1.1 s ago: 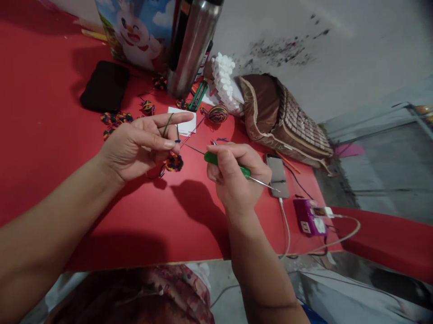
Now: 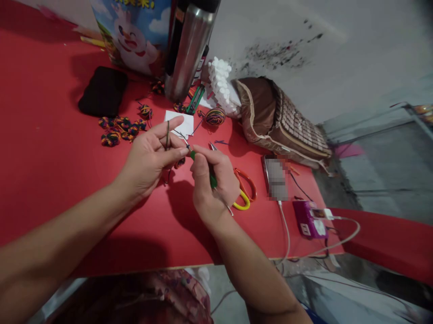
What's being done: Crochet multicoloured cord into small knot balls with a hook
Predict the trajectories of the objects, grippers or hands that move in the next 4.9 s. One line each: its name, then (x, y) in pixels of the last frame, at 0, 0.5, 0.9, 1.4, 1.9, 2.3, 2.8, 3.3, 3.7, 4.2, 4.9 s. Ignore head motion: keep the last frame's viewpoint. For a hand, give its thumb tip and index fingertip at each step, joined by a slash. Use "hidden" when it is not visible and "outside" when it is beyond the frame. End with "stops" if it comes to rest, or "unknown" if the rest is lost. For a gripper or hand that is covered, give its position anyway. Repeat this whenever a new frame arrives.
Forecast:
green-handled crochet hook: (205, 170) (215, 170) (220, 169) (221, 170) (216, 165) (206, 175) (204, 177) (219, 173) (224, 169) (220, 167) (207, 174)
multicoloured crochet piece with cord: (179, 162) (173, 161) (172, 166) (170, 166) (175, 162) (180, 167) (180, 171) (174, 163) (174, 165) (175, 157) (175, 165)
left hand: (196, 151)/(190, 117) (183, 147)/(186, 117) (172, 149)/(188, 124) (169, 149)/(185, 127) (193, 151)/(194, 112) (191, 152)/(192, 121) (190, 155)/(192, 121) (172, 147)/(186, 120) (180, 150)/(190, 120) (194, 147)/(191, 116) (190, 149)/(187, 120)
right hand: (196, 158)/(189, 150) (208, 159)/(197, 153) (213, 154)/(201, 155) (212, 154)/(202, 157) (211, 149)/(199, 149) (198, 166)/(191, 152) (196, 169)/(189, 154) (216, 156)/(200, 157) (222, 151)/(205, 156) (219, 148)/(203, 151) (201, 168)/(191, 154)

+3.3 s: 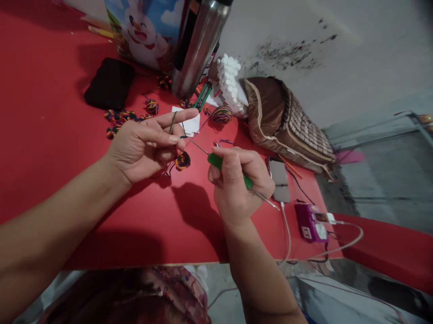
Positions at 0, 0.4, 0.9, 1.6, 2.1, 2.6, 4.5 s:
green-handled crochet hook: (230, 171) (235, 167) (230, 165) (217, 172) (231, 171) (227, 173) (238, 171)
multicoloured crochet piece with cord: (182, 159) (182, 161) (183, 153) (184, 161) (179, 159) hidden (169, 170)
left hand: (181, 142)/(196, 115) (190, 145)/(201, 115) (204, 143)/(202, 111) (201, 145)/(198, 115) (186, 144)/(197, 119) unknown
right hand: (228, 153)/(211, 154) (234, 148)/(215, 153) (231, 145)/(212, 147) (211, 164)/(201, 150) (231, 152)/(211, 156) (220, 156)/(204, 158) (236, 150)/(217, 158)

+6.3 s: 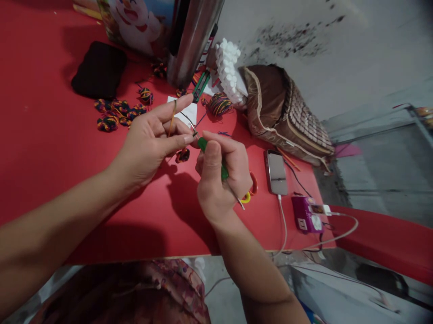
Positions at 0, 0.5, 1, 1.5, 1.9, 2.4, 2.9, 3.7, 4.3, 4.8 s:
green-handled crochet hook: (213, 158) (222, 160) (231, 158) (226, 156) (217, 167) (213, 166) (227, 161) (227, 159) (230, 156) (231, 156)
left hand: (202, 140)/(200, 94) (178, 130)/(192, 90) (175, 132)/(194, 109) (196, 140)/(208, 96) (192, 136)/(197, 99) (196, 140)/(202, 103) (172, 130)/(189, 100) (165, 131)/(194, 108) (184, 130)/(198, 113) (189, 139)/(196, 107)
right hand: (207, 146)/(201, 135) (224, 142)/(205, 145) (235, 134)/(213, 145) (229, 135)/(209, 139) (209, 159)/(199, 141) (194, 151)/(187, 150) (233, 139)/(208, 145) (234, 136)/(208, 145) (235, 129)/(208, 141) (237, 128)/(209, 144)

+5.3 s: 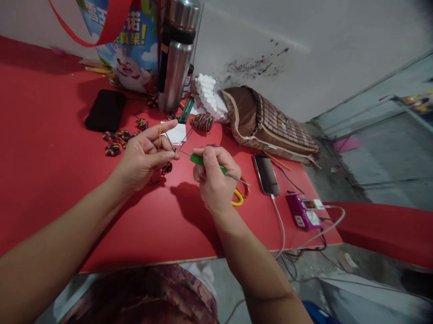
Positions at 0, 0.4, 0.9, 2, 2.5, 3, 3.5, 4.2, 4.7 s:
green-handled crochet hook: (208, 165) (195, 170) (196, 170) (212, 166) (210, 165) (211, 164) (204, 165) (206, 162) (205, 162)
multicoloured crochet piece with cord: (166, 167) (171, 167) (167, 170) (166, 175) (166, 176) (166, 176) (168, 175) (169, 172) (170, 171)
left hand: (182, 155)/(180, 125) (184, 155)/(178, 113) (186, 158)/(180, 119) (170, 158)/(182, 134) (167, 158)/(183, 132) (166, 159)/(182, 133) (179, 162)/(185, 128) (182, 157)/(177, 121) (178, 157)/(177, 119)
right hand: (205, 147)/(192, 154) (189, 158)/(179, 156) (193, 160)/(181, 156) (213, 145)/(197, 160) (212, 141)/(196, 162) (210, 140)/(197, 159) (204, 141)/(191, 160) (212, 134)/(192, 152) (208, 138)/(193, 153)

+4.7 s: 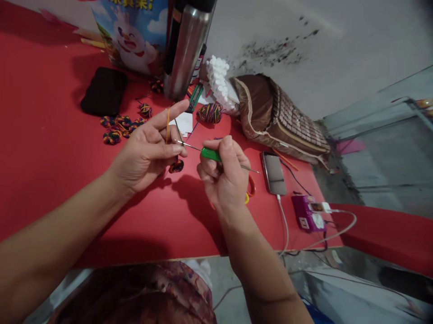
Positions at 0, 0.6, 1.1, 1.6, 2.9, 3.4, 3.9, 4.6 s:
green-handled crochet hook: (219, 157) (217, 158) (204, 168) (214, 162) (216, 164) (216, 168) stops
multicoloured crochet piece with cord: (176, 166) (176, 168) (182, 171) (176, 165) (165, 167) (165, 168) (164, 169) (170, 165)
left hand: (187, 150)/(188, 105) (193, 152)/(192, 105) (188, 149)/(189, 106) (183, 143)/(185, 108) (158, 142)/(186, 119) unknown
right hand: (227, 129)/(204, 146) (226, 127)/(201, 145) (204, 158)/(190, 143) (224, 143)/(199, 144) (222, 145)/(196, 154) (218, 152)/(194, 151) (221, 154)/(196, 150) (222, 153)/(198, 150)

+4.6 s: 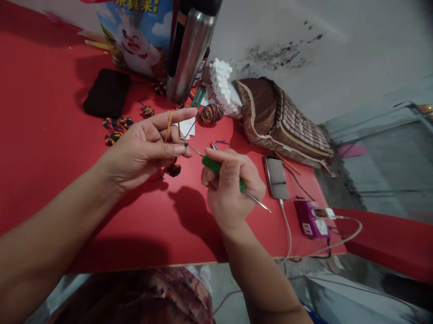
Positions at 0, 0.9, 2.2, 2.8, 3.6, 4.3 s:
green-handled crochet hook: (223, 173) (222, 173) (223, 174) (225, 174) (226, 174) (221, 163)
multicoloured crochet piece with cord: (173, 168) (171, 167) (162, 171) (165, 172) (164, 170) (176, 170)
left hand: (192, 150)/(197, 114) (181, 146)/(190, 112) (171, 150)/(192, 127) (179, 154)/(196, 123) (176, 153)/(192, 111) (195, 153)/(193, 106)
right hand: (227, 159)/(202, 154) (224, 159)/(201, 156) (224, 155)/(202, 158) (227, 157)/(202, 158) (227, 155)/(203, 158) (229, 135)/(204, 149)

